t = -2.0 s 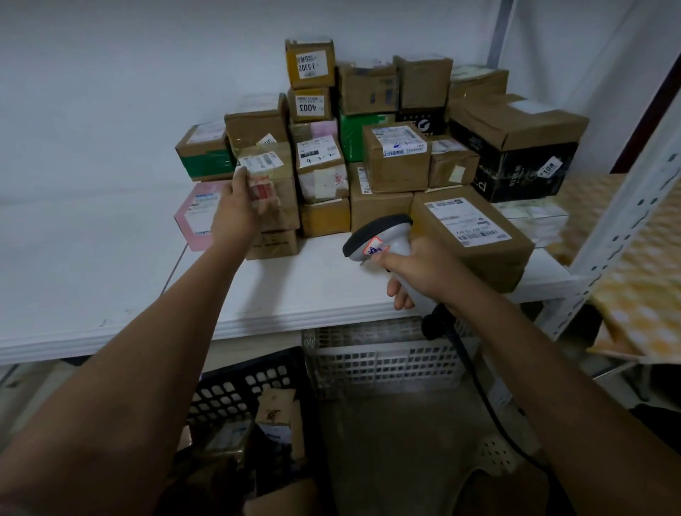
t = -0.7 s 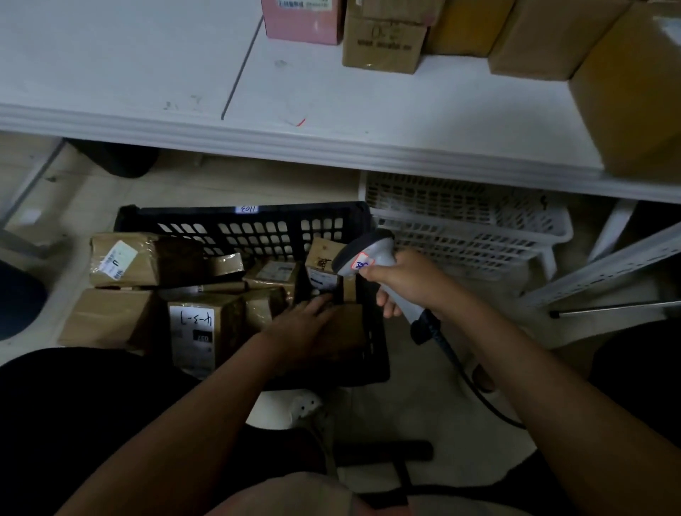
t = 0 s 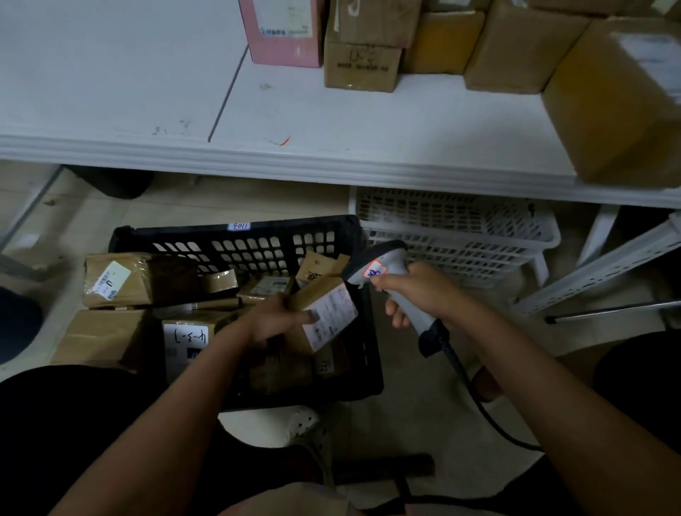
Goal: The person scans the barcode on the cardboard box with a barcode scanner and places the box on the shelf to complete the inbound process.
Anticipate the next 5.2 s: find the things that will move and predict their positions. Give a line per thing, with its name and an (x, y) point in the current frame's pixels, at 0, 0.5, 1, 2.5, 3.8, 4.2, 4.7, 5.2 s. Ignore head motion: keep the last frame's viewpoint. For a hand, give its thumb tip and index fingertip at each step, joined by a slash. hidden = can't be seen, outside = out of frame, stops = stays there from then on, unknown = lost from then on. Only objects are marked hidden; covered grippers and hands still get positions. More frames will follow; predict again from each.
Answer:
gray barcode scanner: (385, 268) (488, 211) outside outside outside outside outside (464, 166)
small cardboard box with red-marked white label: (321, 315) (392, 288) (507, 182) (554, 46) outside outside outside outside
left hand: (318, 315)/(307, 300) (371, 299)/(360, 293) (451, 200)/(451, 205) (524, 111)/(505, 126) outside outside outside (320, 171)/(325, 142)
right hand: (373, 278)/(379, 294) (465, 225)/(460, 251) (675, 127)/(640, 173) outside outside outside outside (443, 187)/(444, 217)

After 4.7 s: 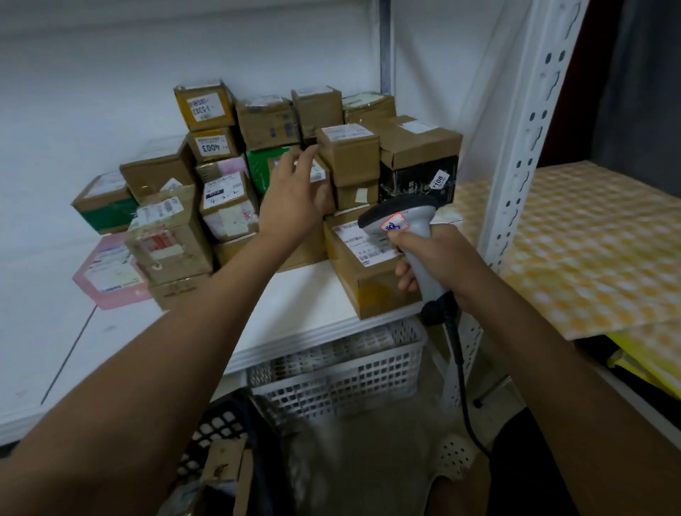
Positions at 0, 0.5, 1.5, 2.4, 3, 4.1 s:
gray barcode scanner: (405, 221) (217, 373) (170, 494) (192, 475) (197, 475) (226, 460)
left hand: (322, 185)/(313, 144) (133, 403)/(136, 375) outside outside outside outside
right hand: (388, 231)/(392, 253) (204, 395)/(221, 414) outside (177, 499)/(196, 508) (184, 498)/(202, 512) (213, 481)/(226, 487)

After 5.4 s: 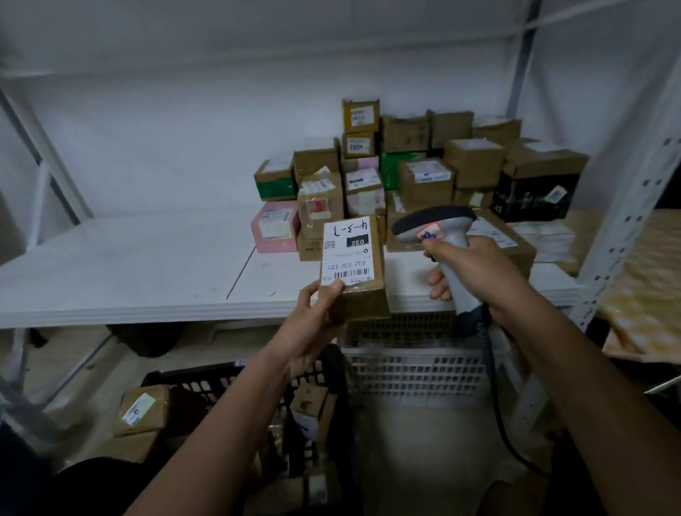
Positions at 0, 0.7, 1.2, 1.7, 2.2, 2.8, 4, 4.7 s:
gray barcode scanner: (441, 231) (451, 224) (447, 228) (500, 224) (490, 246) (352, 308) (316, 367) (379, 301)
cardboard box with black handwritten 4-5-7 label: (353, 266) (381, 242) (380, 242) (404, 258) (425, 247) stops
long cardboard box with wraparound label and torn patch: (232, 456) (232, 456) (232, 456) (232, 456) (232, 456) (232, 456) (270, 421) (318, 346)
left hand: (343, 286)/(337, 284) (391, 270)/(372, 270) (388, 272)/(373, 272) (400, 251)/(381, 255) (428, 246)/(405, 245) (286, 332)/(292, 333) (277, 437)/(255, 389) (286, 321)/(311, 331)
right hand: (423, 238)/(423, 259) (433, 234)/(441, 255) (431, 240)/(438, 260) (481, 232)/(479, 257) (473, 253)/(471, 273) (342, 319)/(347, 333) (307, 375)/(313, 390) (367, 309)/(368, 329)

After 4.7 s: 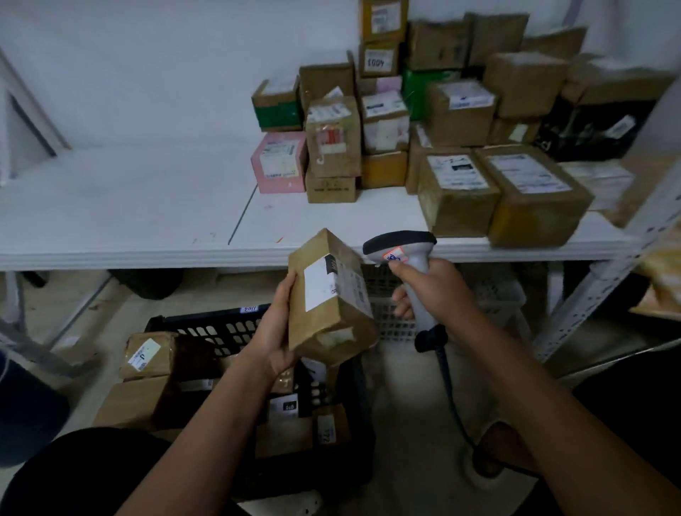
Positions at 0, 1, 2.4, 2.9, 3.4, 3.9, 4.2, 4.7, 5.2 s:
gray barcode scanner: (406, 252) (437, 225) (441, 184) (443, 178) (501, 170) (488, 196) (493, 200) (500, 203) (483, 206)
long cardboard box with wraparound label and torn patch: (330, 298) (371, 271) (363, 233) (364, 230) (382, 220) (396, 219) (399, 217) (398, 195) (393, 194)
left hand: (297, 272)/(325, 283) (360, 274)/(361, 269) (339, 214)/(346, 222) (340, 213)/(345, 219) (394, 242)/(377, 216) (395, 192)/(373, 184) (401, 188)/(387, 181) (394, 224)/(379, 183) (392, 219)/(379, 179)
right hand: (391, 261)/(392, 283) (418, 236)/(417, 247) (427, 202)/(440, 220) (429, 194)/(441, 215) (479, 180)/(475, 209) (469, 204)/(466, 225) (473, 209)/(470, 228) (480, 213)/(476, 234) (462, 216)/(463, 239)

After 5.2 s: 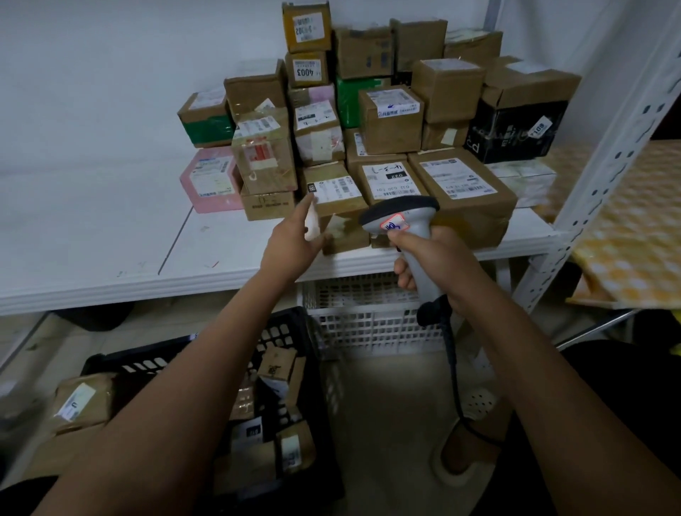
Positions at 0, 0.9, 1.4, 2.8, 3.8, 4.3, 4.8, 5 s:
gray barcode scanner: (406, 219) (207, 379) (215, 371) (359, 209) (325, 199) (319, 218) stops
cardboard box with red handwritten 4-2-62 label: (62, 451) (59, 460) (119, 433) (261, 239) (249, 232) (258, 227) (258, 226) (228, 234)
left hand: (328, 234)/(311, 194) (113, 447)/(74, 428) (151, 420)/(122, 384) (224, 238)/(207, 248) (252, 270)/(259, 262) (270, 268)/(255, 269) (273, 269)/(256, 272) (233, 270)/(220, 271)
right hand: (388, 231)/(391, 255) (196, 391)/(218, 407) (205, 382)/(226, 401) (344, 221)/(348, 241) (308, 217)/(313, 243) (298, 237)/(307, 259) (297, 239)/(308, 265) (296, 235)/(305, 257)

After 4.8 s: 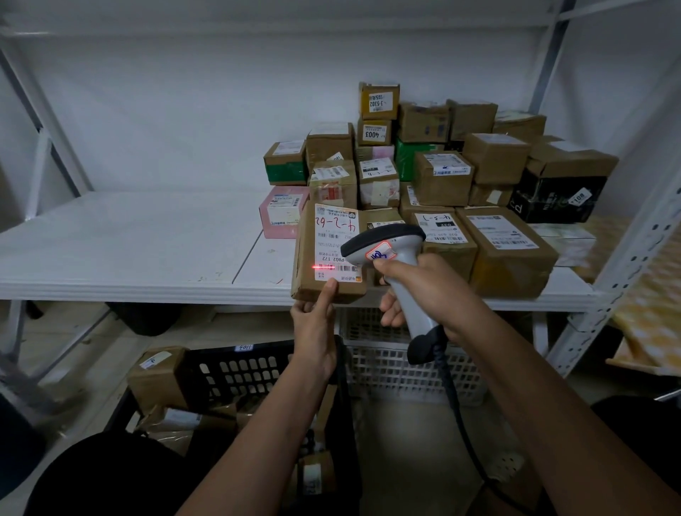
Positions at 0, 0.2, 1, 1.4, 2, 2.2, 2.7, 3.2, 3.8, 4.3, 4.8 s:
gray barcode scanner: (392, 248) (388, 245) (371, 232) (361, 243) (321, 349) (323, 364) (328, 379) (324, 373) (344, 337) (398, 283) (407, 256)
cardboard box with red handwritten 4-2-62 label: (330, 251) (306, 254) (283, 183) stops
flat taped cardboard box with red 4-1 label: (262, 419) (262, 419) (262, 419) (262, 419) (262, 419) (262, 419) (261, 412) (265, 418) (300, 382) (332, 333) (294, 261)
left hand: (338, 288)/(318, 290) (309, 283)/(290, 285) (276, 174)/(276, 196) (276, 191)/(263, 201) (251, 374)/(256, 373) (257, 407)/(267, 410) (266, 405)/(271, 419) (261, 413)/(268, 422) (272, 386)/(278, 384) (301, 342)/(303, 334) (259, 251)/(266, 262)
right hand: (374, 261)/(378, 283) (371, 258)/(373, 278) (358, 241)/(362, 259) (349, 252)/(353, 266) (311, 359)/(323, 385) (314, 374)/(326, 402) (319, 387)/(328, 402) (316, 380)/(322, 396) (333, 347)/(337, 365) (383, 293)/(385, 315) (392, 266)/(392, 283)

